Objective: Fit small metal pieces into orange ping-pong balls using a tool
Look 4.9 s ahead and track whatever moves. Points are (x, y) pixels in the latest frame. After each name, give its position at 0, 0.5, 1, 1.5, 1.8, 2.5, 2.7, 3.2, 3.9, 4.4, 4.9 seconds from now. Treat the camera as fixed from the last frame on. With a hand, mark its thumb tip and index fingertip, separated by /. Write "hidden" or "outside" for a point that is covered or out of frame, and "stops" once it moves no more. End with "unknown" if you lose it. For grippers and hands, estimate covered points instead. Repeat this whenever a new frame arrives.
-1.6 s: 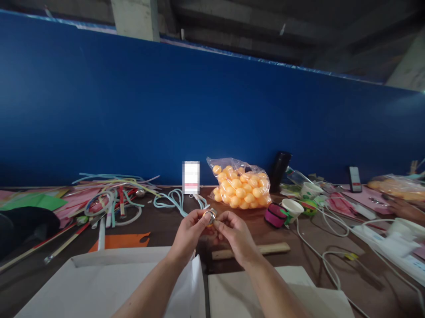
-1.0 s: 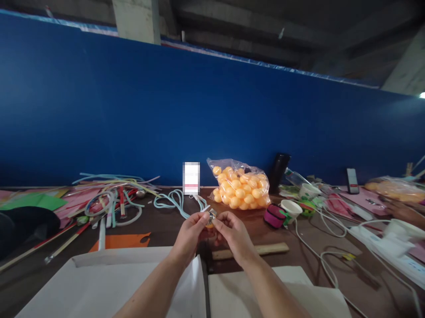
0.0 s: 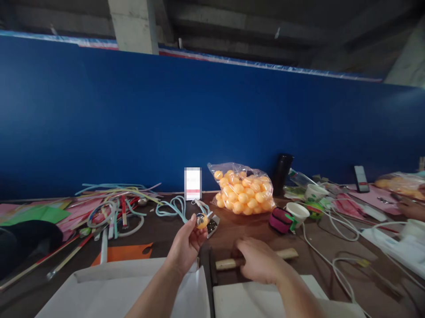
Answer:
wooden-handled hammer: (246, 261) (242, 231) (241, 237) (240, 239) (239, 239) (239, 239) stops
left hand: (195, 216)/(200, 219) (196, 216)/(198, 218) (198, 216)/(200, 209) stops
right hand: (250, 264)/(236, 256) (243, 236)/(240, 229) (229, 233)/(221, 227) (226, 234)/(223, 233) (225, 234)/(221, 228) (226, 233)/(220, 225) stops

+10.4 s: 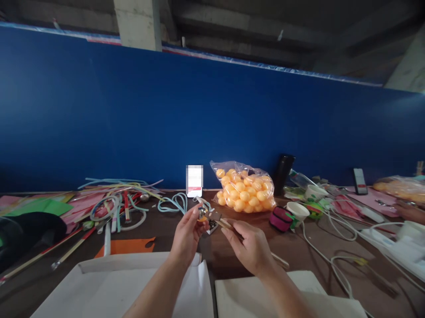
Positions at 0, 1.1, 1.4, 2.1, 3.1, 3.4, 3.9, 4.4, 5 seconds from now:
wooden-handled hammer: (238, 234) (238, 234) (239, 235) (239, 234) (240, 234) (242, 233) (242, 233) (242, 233) (253, 242)
left hand: (198, 210)/(201, 204) (199, 211)/(202, 204) (199, 210)/(201, 204) (198, 210)/(201, 204) (199, 210)/(201, 203) (201, 211)/(203, 204) (201, 211)/(203, 207) (199, 209)/(200, 213) (196, 208)/(195, 212)
right hand: (227, 230)/(222, 222) (228, 230)/(223, 222) (228, 229)/(222, 222) (228, 228)/(223, 221) (229, 228)/(222, 220) (231, 226)/(225, 218) (230, 226)/(225, 219) (230, 227)/(223, 219) (234, 245)/(231, 238)

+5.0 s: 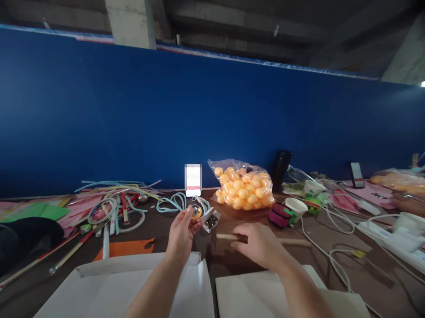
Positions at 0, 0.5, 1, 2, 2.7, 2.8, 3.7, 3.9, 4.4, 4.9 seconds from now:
orange ping-pong ball studded with metal tacks: (197, 211) (197, 212) (197, 215) (197, 215) (196, 214) (196, 214) (201, 216) (202, 215) stops
wooden-handled hammer: (251, 239) (249, 256) (253, 257) stops
small metal thumbtack: hidden hidden hidden hidden (211, 212) (212, 212) (217, 220) (218, 219) (224, 218) (216, 220)
left hand: (193, 208)/(193, 211) (194, 209)/(193, 212) (195, 210)/(195, 213) (194, 209)/(195, 213) (193, 209)/(195, 213) (193, 209)/(195, 213) (195, 210)/(199, 214) (196, 211)/(201, 214) (197, 212)/(201, 215) (199, 211)/(205, 215)
right hand: (233, 243)/(230, 236) (238, 255)/(235, 249) (212, 218)/(211, 220) (205, 219)/(207, 220) (211, 214)/(211, 218) (211, 212)/(211, 218) (219, 221)/(219, 223) (221, 219)/(220, 220) (226, 216)/(227, 221) (221, 222)/(219, 222)

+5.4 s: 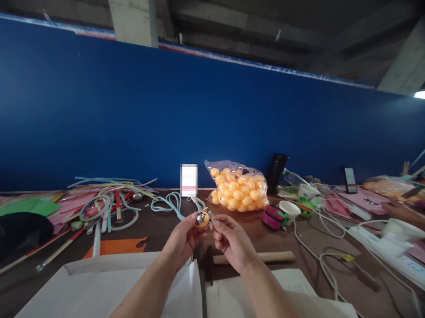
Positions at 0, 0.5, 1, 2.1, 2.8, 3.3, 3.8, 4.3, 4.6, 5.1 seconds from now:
left hand: (198, 215)/(203, 212) (201, 217)/(208, 213) (202, 216)/(209, 213) stops

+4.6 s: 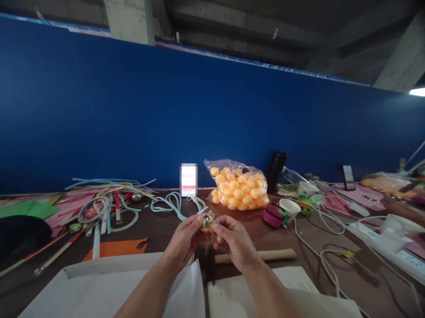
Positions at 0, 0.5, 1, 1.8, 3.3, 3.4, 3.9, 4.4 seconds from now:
orange ping-pong ball studded with metal tacks: (207, 224) (208, 223) (204, 222) (197, 216) (195, 215) stops
wooden-handled hammer: (247, 257) (247, 257) (247, 257) (242, 235) (232, 225) (233, 226) (232, 227) (233, 224)
left hand: (204, 216)/(212, 215) (205, 217)/(212, 214) (199, 214)/(207, 216) (192, 211)/(198, 211) (189, 210)/(193, 211) stops
right hand: (213, 224)/(215, 227) (213, 224)/(216, 227) (221, 233)/(222, 233) (233, 233)/(231, 233) (225, 222)/(220, 216) (225, 222)/(219, 216) (224, 222)/(218, 216) (226, 221)/(222, 213)

